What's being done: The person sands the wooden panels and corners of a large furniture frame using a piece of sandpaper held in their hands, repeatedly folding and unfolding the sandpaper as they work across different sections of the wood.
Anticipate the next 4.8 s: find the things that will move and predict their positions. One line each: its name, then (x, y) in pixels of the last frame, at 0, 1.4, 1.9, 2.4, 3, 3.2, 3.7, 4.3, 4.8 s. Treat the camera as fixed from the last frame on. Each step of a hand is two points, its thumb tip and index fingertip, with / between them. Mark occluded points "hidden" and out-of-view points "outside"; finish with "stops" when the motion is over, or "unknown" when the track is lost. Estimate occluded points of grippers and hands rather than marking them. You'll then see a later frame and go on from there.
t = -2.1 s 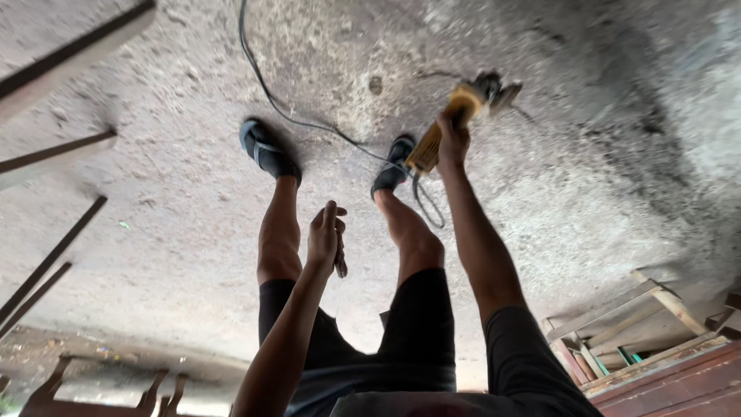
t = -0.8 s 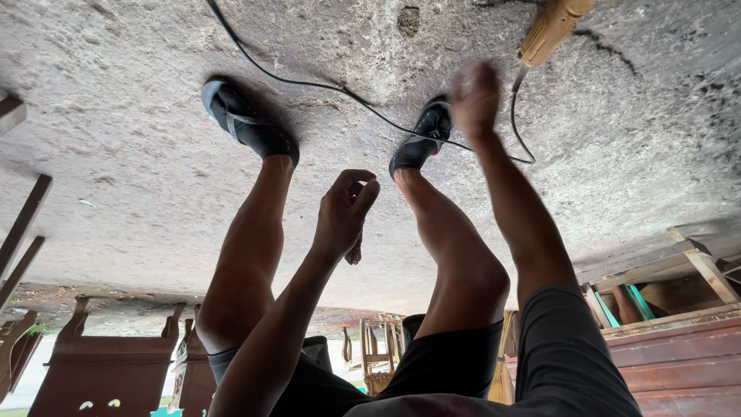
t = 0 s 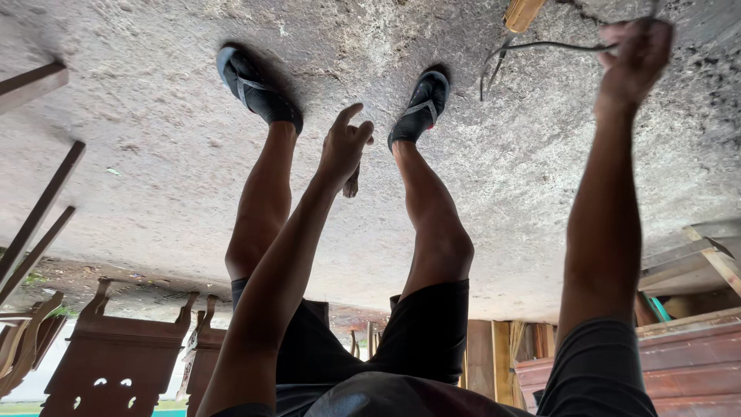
worn reddish sandpaper piece: (351, 182) (290, 267) (332, 285) (293, 346) (243, 388) (193, 350) outside outside outside
black power cord: (567, 46) outside stops
left hand: (371, 126)/(357, 107) (302, 209)/(282, 184) (345, 224)/(332, 197) (252, 316)/(254, 297) (178, 346)/(189, 335) (132, 336)/(146, 317) outside outside outside
right hand: (640, 22)/(628, 26) (499, 208)/(503, 198) (503, 204)/(507, 193) (315, 360)/(300, 334) outside/(226, 394) (223, 371)/(202, 347) outside outside outside

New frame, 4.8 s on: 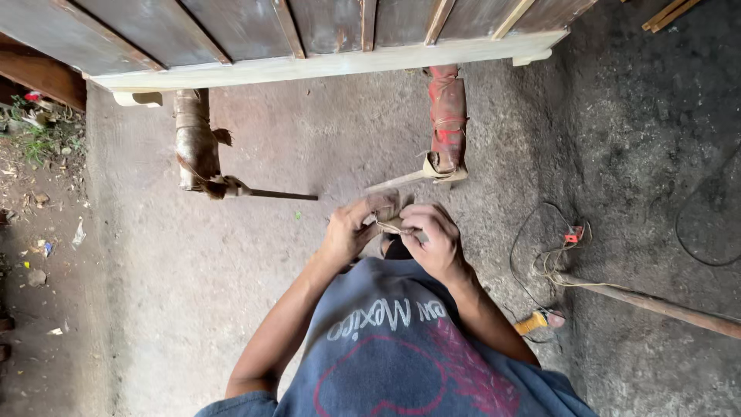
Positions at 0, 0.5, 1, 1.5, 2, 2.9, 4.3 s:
worn reddish sandpaper piece: (391, 220) (413, 172) outside outside outside outside outside
left hand: (388, 227)/(388, 203) (411, 171)/(390, 152) outside outside outside outside unknown
right hand: (404, 232)/(409, 224) (418, 180)/(406, 173) outside outside outside outside outside

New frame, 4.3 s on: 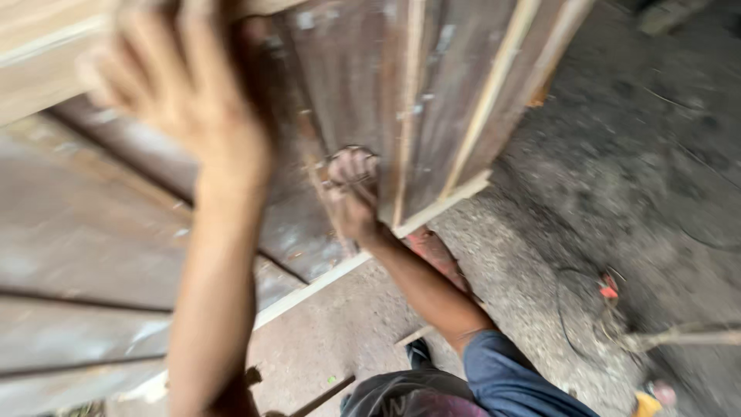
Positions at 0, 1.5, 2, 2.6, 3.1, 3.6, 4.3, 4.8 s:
worn reddish sandpaper piece: (347, 162) (317, 179) (364, 234) (434, 333) (421, 364) (368, 312) (367, 210) (370, 219)
left hand: (256, 10)/outside (116, 101)/(75, 47) unknown
right hand: (327, 151)/(319, 111) (298, 189)/(293, 160) (351, 245)/(360, 227) (448, 327)/(437, 326) (428, 367)/(417, 360) (357, 309)/(359, 307) (365, 208)/(374, 213) (366, 198)/(374, 200)

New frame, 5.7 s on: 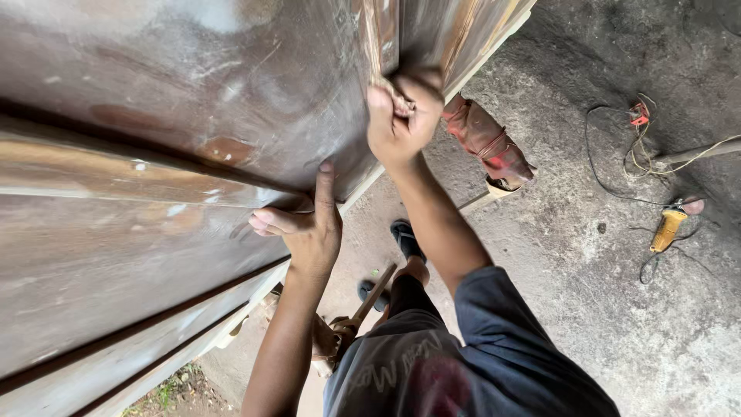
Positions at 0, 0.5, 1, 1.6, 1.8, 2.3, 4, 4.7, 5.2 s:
worn reddish sandpaper piece: (391, 95) (383, 137) (382, 19) (378, 122) (343, 52) (356, 116) hidden (481, 235) (479, 253)
left hand: (312, 198)/(324, 173) (306, 205)/(327, 170) (311, 204)/(326, 173) (304, 198)/(324, 164) (313, 202)/(323, 171) (307, 195)/(320, 163) (311, 198)/(321, 165) (374, 233)/(373, 209) (492, 264)/(489, 257)
right hand: (378, 100)/(394, 101) (370, 114)/(385, 116) (378, 42)/(392, 50) (363, 96)/(375, 111) (346, 74)/(360, 67) (342, 101)/(352, 94) unknown

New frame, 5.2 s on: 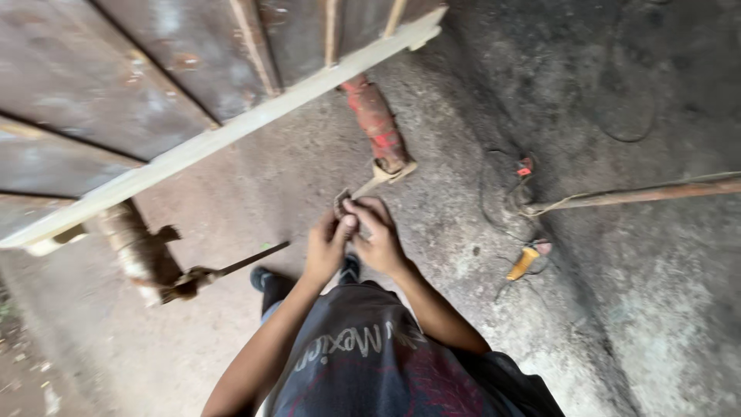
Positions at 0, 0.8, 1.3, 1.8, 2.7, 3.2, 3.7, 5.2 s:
worn reddish sandpaper piece: (344, 205) (335, 234) (251, 203) (253, 193) (241, 189) (247, 190) (255, 183) (224, 188)
left hand: (353, 222)/(355, 219) (334, 236)/(335, 231) (256, 208)/(244, 205) (260, 203)/(244, 198) (257, 199)/(238, 190) (258, 200)/(243, 195) (259, 193)/(244, 188) (226, 195)/(212, 198)
right hand: (353, 223)/(351, 203) (352, 234)/(349, 225) (367, 215)/(363, 207) (364, 199)/(361, 191) (364, 210)/(356, 205) (345, 207)/(341, 201) (357, 206)/(352, 199) (365, 206)/(364, 196)

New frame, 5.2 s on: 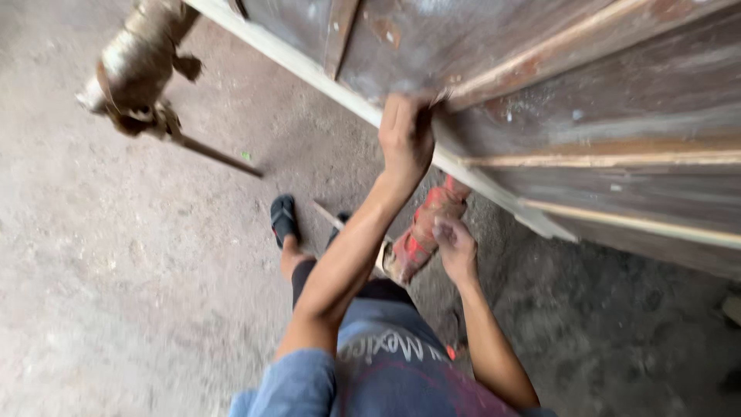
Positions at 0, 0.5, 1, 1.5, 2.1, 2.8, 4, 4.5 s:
worn reddish sandpaper piece: (435, 100) (365, 205) (388, 242) (364, 264) (295, 286) (257, 215) (259, 112) (243, 118)
left hand: (422, 101)/(424, 94) (361, 186)/(354, 187) (376, 243)/(366, 230) (346, 255)/(343, 248) (272, 288)/(267, 276) (253, 236)/(234, 187) (248, 78)/(271, 96) (242, 93)/(250, 111)
right hand: (436, 221)/(438, 212) (423, 217)/(423, 203) (403, 262)/(415, 239) (387, 267)/(397, 260) (313, 293)/(315, 277) (278, 255)/(260, 220) (291, 110)/(290, 108) (274, 119)/(290, 110)

